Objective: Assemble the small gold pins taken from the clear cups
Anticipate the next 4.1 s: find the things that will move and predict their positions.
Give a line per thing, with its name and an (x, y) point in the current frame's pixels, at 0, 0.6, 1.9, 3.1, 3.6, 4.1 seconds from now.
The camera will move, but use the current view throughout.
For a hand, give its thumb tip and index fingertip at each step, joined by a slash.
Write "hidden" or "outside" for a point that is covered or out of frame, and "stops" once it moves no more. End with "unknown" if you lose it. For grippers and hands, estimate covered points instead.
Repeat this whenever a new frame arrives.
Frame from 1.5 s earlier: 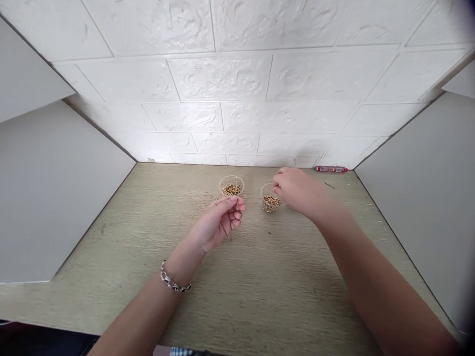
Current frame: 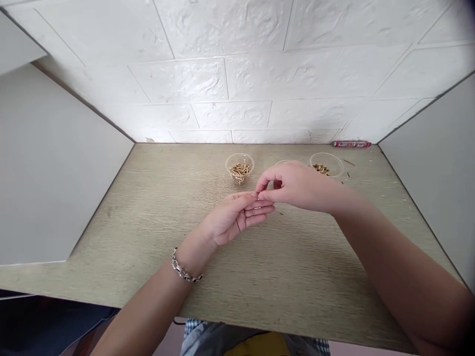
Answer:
small gold pin: hidden (265, 201) (275, 207) (276, 209) (271, 211) (265, 210)
left hand: (258, 196)/(269, 198) (260, 198)/(258, 175) (269, 203)/(263, 184) (274, 210)/(272, 203) (259, 194)/(258, 194) (249, 193)/(262, 190)
right hand: (262, 195)/(260, 200) (271, 203)/(267, 203) (281, 210)/(278, 209) (284, 215)/(281, 212) (275, 214)/(273, 214) (270, 212)/(266, 211)

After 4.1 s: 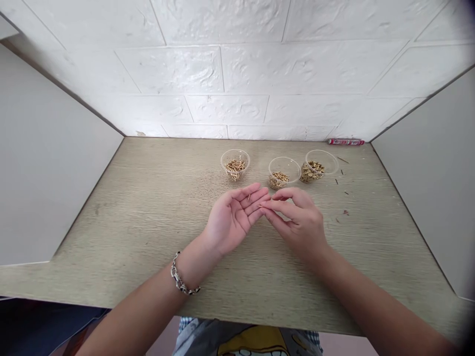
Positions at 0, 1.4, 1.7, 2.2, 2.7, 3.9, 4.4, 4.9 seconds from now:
small bunch of gold pins: (250, 199) (258, 206) (264, 211) (270, 213) (268, 212) (262, 213) (263, 213) hidden
left hand: (245, 190)/(258, 187) (245, 192)/(271, 194) (245, 191)/(280, 200) (247, 190)/(286, 204) (243, 198)/(278, 195) (233, 189)/(268, 190) (263, 204)/(273, 193) (270, 206)/(269, 210)
right hand: (266, 209)/(261, 208) (259, 230)/(255, 235) (277, 219)/(269, 219) (280, 214)/(276, 215) (272, 213)/(273, 212) (290, 173)/(287, 178) (290, 163)/(290, 172) (286, 197)/(290, 200)

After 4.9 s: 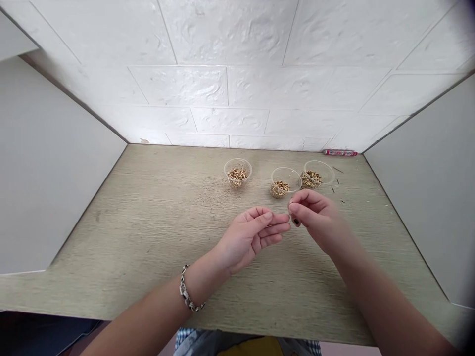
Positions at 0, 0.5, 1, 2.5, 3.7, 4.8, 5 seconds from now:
small gold pin: (289, 208) (284, 215) (279, 217) hidden (281, 218) (275, 214) (279, 210)
left hand: (272, 214)/(272, 218) (279, 218)/(276, 211) (278, 217)/(279, 214) (277, 217)/(277, 212) (281, 219)/(282, 223) (277, 213)/(277, 215) (277, 214)/(276, 212)
right hand: (287, 206)/(291, 208) (285, 217)/(282, 217) (284, 218)/(283, 224) (277, 223)/(274, 221) (286, 223)/(281, 219) (282, 219)/(274, 214) (289, 217)/(278, 211)

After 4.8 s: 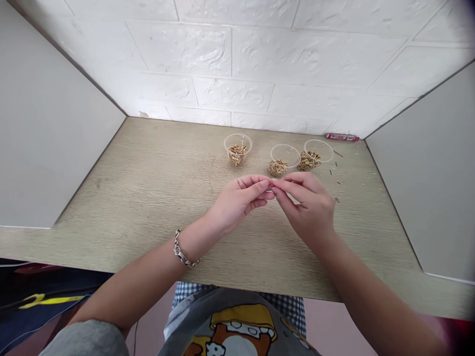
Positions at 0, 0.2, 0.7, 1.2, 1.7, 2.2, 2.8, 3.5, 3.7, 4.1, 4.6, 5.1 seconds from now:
small gold pin: (270, 184) (275, 179) (279, 187) (280, 192) (279, 194) (278, 195) (279, 193) (277, 196) (278, 195) (282, 193) (273, 188) (273, 188)
left hand: (272, 182)/(272, 184) (272, 181)/(271, 182) (277, 188)/(275, 185) (278, 190)/(277, 193) (278, 191)/(276, 195) (275, 193)/(277, 196) (276, 192)/(277, 197) (274, 193)/(276, 198) (272, 192)/(275, 196) (282, 193)/(281, 195) (271, 183)/(269, 187) (275, 185)/(273, 188)
right hand: (277, 189)/(270, 184) (283, 186)/(273, 181) (286, 191)/(288, 169) (285, 194)/(287, 171) (284, 193)/(286, 172) (282, 198)/(284, 174) (284, 199)/(289, 176) (281, 195)/(285, 177) (280, 192)/(283, 173) (286, 189)/(291, 173) (278, 195)/(286, 174) (272, 194)/(276, 180)

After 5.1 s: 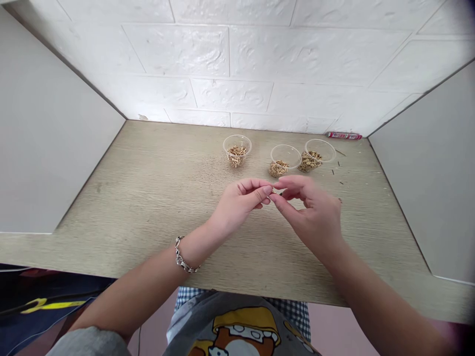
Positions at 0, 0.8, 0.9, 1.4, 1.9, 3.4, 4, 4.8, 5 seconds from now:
small gold pin: (274, 190) (281, 192) (281, 193) (282, 191) (285, 194) (285, 191) (289, 197) (283, 202) (282, 202)
left hand: (275, 187)/(273, 191) (281, 196)/(280, 186) (280, 195)/(280, 190) (286, 197)/(285, 204) (286, 197)/(282, 209) (265, 183)/(271, 193) (281, 194)/(273, 212) (282, 193)/(274, 218) (282, 193)/(274, 218)
right hand: (273, 196)/(277, 182) (284, 195)/(285, 194) (282, 195)/(283, 194) (286, 192)/(285, 192) (288, 194)/(289, 196) (288, 189)/(287, 191) (294, 192)/(285, 187) (285, 196)/(285, 185) (284, 196)/(284, 185)

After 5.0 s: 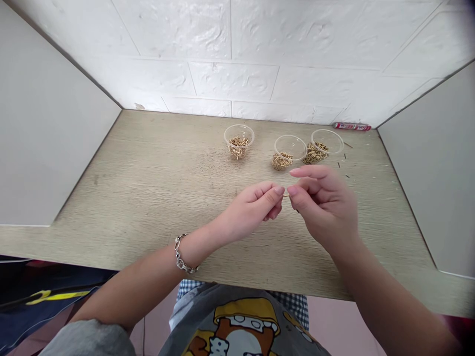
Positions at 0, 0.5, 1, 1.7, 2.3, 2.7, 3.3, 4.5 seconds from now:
small bunch of gold pins: hidden (265, 191) hidden hidden (275, 189) (269, 185) hidden (276, 184)
small gold pin: (286, 195) (285, 181) hidden hidden hidden hidden hidden (283, 182)
left hand: (287, 186)/(277, 212) (262, 172)/(261, 188) (262, 171)/(266, 186) (268, 177)/(270, 185) (280, 183)/(279, 195) (268, 173)/(271, 180) (266, 174)/(268, 179) (271, 181)/(276, 180)
right hand: (289, 189)/(289, 178) (288, 190)/(292, 172) (272, 200)/(259, 189) (274, 202)/(257, 193) (281, 186)/(279, 178) (283, 183)/(281, 169) (279, 181)/(271, 181) (283, 181)/(285, 183)

